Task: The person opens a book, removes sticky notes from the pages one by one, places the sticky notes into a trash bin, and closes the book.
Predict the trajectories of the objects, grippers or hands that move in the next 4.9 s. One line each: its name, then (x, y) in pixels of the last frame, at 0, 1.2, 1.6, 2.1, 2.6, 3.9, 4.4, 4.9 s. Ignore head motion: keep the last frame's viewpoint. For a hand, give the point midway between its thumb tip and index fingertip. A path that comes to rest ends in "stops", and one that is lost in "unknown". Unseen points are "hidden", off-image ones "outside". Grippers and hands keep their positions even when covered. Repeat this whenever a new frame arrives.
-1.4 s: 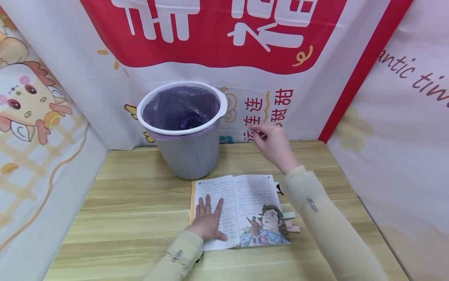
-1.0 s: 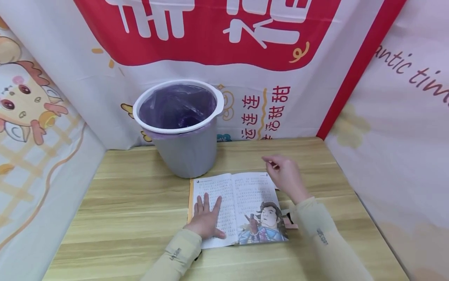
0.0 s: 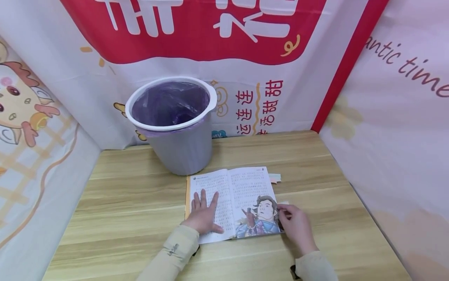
right hand: (275, 208) (269, 211) (268, 212) (268, 210) (268, 210) (267, 200) (242, 212) (231, 217)

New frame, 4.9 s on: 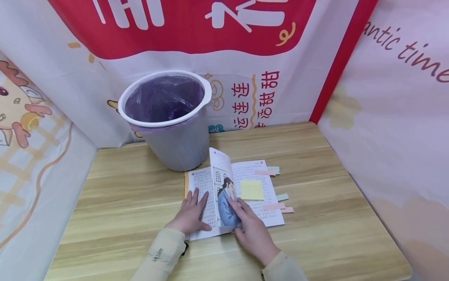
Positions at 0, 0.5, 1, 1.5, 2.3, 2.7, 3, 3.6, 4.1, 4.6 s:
left hand: (206, 209) (194, 212) (191, 213) (190, 206) (209, 188) (211, 192) (213, 193) (228, 206) (234, 213) (235, 213)
right hand: (230, 212) (222, 217) (217, 220) (214, 224) (214, 225) (215, 225) (230, 215) (256, 200) (254, 198) (247, 197)

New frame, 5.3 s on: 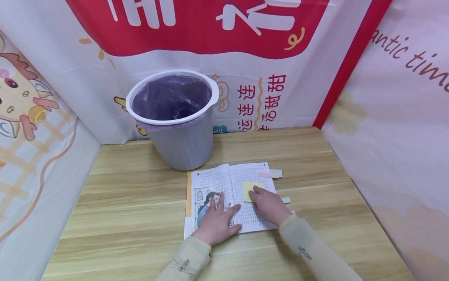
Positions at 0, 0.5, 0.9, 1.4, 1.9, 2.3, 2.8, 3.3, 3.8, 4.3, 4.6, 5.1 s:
yellow square sticky note: (252, 190) (252, 189) (252, 188) (251, 184) (252, 182) (254, 179) (257, 168) (259, 138) (225, 98) (191, 95) (182, 98) (182, 118)
right hand: (247, 197) (249, 197) (252, 194) (255, 192) (255, 182) (255, 178) (260, 167) (262, 140) (228, 101) (196, 93) (187, 97) (183, 105)

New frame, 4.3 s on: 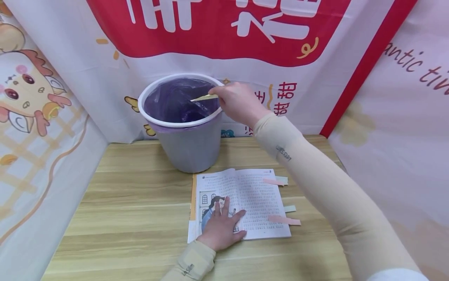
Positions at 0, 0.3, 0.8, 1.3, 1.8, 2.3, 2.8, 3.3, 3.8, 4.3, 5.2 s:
yellow square sticky note: (204, 98) (195, 101) (193, 120) stops
right hand: (210, 97) (200, 100) (195, 108) (202, 96) (229, 107) (258, 139) (276, 163) (286, 185) (284, 205) (283, 213) (282, 217)

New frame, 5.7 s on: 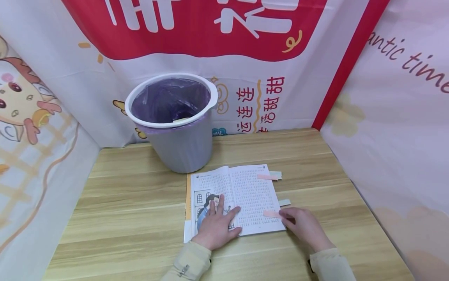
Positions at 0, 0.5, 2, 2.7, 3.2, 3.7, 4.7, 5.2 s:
pink sticky strip: (274, 214) (274, 215) (291, 201) (260, 132) (208, 99) (184, 101) hidden hidden
right hand: (277, 216) (277, 217) (282, 198) (265, 138) (219, 103) (195, 101) (241, 121) (266, 167)

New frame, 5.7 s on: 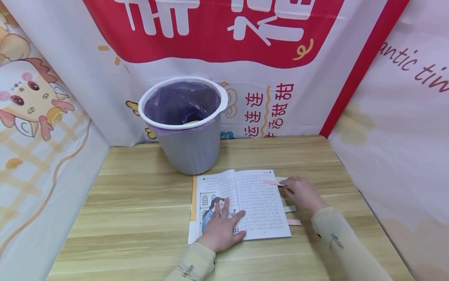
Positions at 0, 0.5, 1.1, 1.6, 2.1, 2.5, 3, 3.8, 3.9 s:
pink sticky strip: (274, 183) (274, 182) (272, 182) (272, 182) (272, 182) (272, 179) (284, 169) (244, 121) (236, 115)
right hand: (278, 186) (279, 185) (273, 184) (272, 182) (272, 182) (274, 178) (275, 170) (248, 122) (242, 117)

